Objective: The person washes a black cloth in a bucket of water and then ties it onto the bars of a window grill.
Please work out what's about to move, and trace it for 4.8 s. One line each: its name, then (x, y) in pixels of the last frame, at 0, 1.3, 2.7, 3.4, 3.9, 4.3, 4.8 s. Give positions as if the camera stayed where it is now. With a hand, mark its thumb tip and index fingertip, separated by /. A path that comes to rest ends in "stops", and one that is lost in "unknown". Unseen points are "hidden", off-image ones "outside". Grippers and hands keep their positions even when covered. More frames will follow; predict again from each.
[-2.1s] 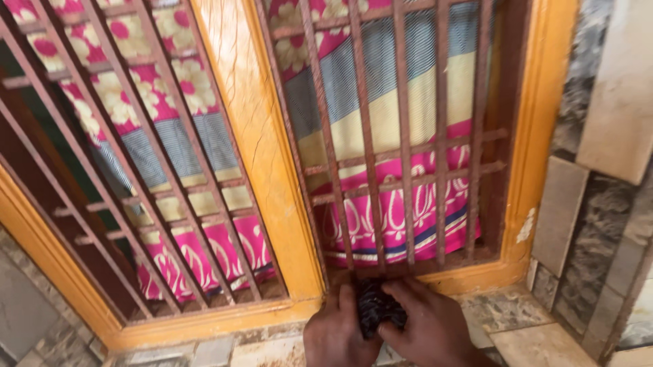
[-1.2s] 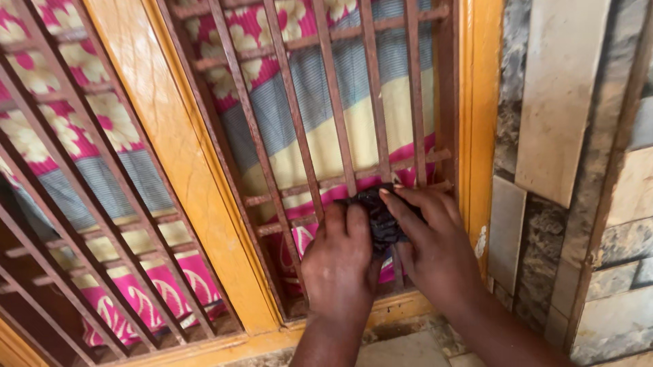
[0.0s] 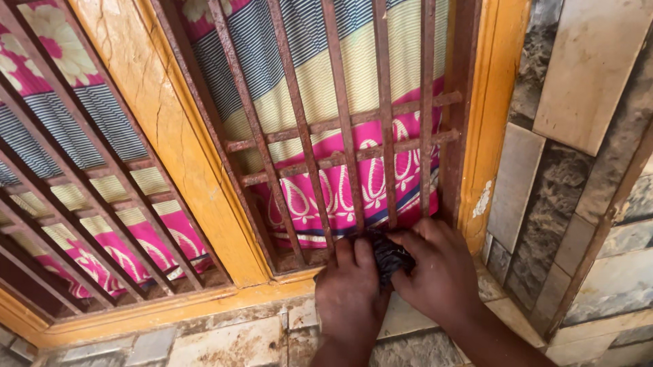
black cloth: (386, 255) (480, 176) (413, 282) hidden hidden hidden hidden
left hand: (385, 280)/(361, 242) (438, 207)/(444, 171) (365, 250)/(359, 233) unknown
right hand: (400, 268)/(393, 238) (519, 205)/(500, 153) (434, 274)/(403, 243) unknown

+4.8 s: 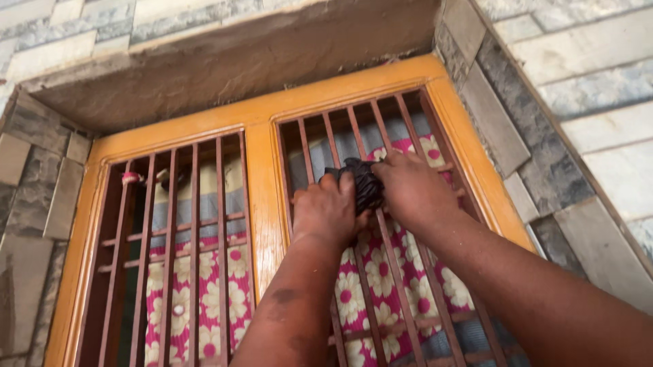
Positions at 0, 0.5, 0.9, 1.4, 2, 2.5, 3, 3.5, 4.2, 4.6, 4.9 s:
black cloth: (360, 183) (363, 196) (366, 206) (367, 224) (369, 254) (371, 278) (370, 296) (369, 308) (364, 321) (370, 341) (374, 356)
left hand: (372, 219)/(340, 176) (366, 232)/(340, 185) (371, 243)/(341, 198) (375, 262)/(342, 217) (378, 297)/(345, 246) (378, 324)/(347, 270) (375, 346)/(349, 285) (373, 361)/(349, 302) outside/(360, 323) outside/(366, 352) outside
right hand: (390, 185)/(379, 173) (393, 195)/(380, 184) (397, 211)/(381, 192) (395, 228)/(384, 209) (397, 260)/(387, 238) (401, 287)/(390, 263) (399, 307)/(391, 284) (397, 324)/(390, 297) (408, 334)/(393, 318) (419, 347)/(398, 331) outside/(405, 351)

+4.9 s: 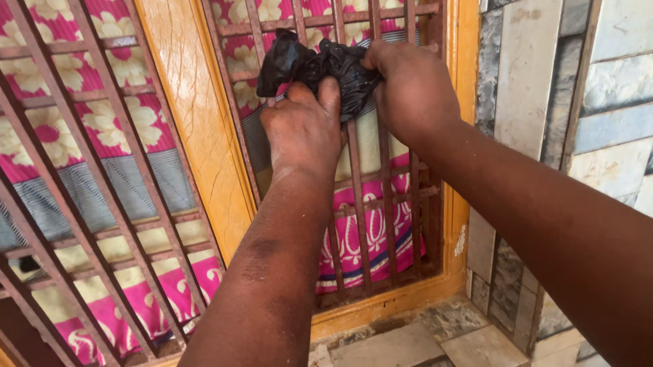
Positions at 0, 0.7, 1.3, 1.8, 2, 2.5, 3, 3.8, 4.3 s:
black cloth: (326, 69) (337, 122) (341, 172) (376, 240) (426, 218) outside outside outside outside
left hand: (329, 123)/(318, 86) (327, 174)/(336, 128) (337, 213)/(342, 177) (387, 291)/(366, 234) (416, 271)/(393, 192) outside (466, 48)/outside (448, 15)/outside (445, 33)/outside
right hand: (388, 78)/(372, 61) (395, 136)/(382, 123) (393, 184)/(385, 164) (425, 255)/(414, 234) (468, 225)/(456, 197) outside outside outside (477, 3)/outside

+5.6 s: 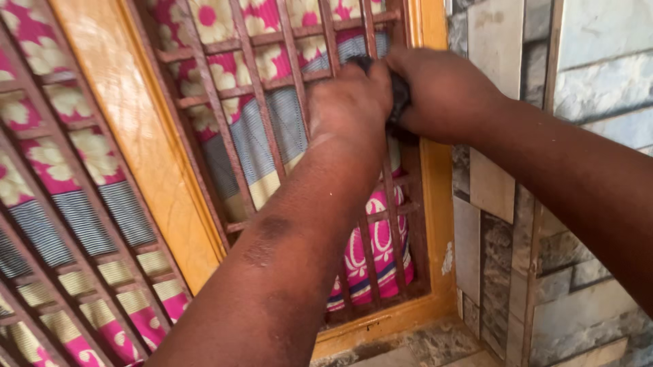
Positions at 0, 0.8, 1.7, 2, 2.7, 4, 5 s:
black cloth: (396, 94) (384, 120) (370, 147) (367, 155) (378, 186) (398, 233) (377, 262)
left hand: (361, 141)/(367, 67) (356, 166)/(352, 109) (360, 181)/(362, 153) (363, 225)/(360, 163) (376, 242)/(379, 205) (369, 256)/(369, 215) (374, 296)/(374, 281)
right hand: (389, 113)/(394, 77) (382, 137)/(376, 108) (393, 180)/(380, 145) (387, 184)/(384, 161) (404, 216)/(398, 193) (405, 254)/(394, 219) (392, 284)/(387, 268)

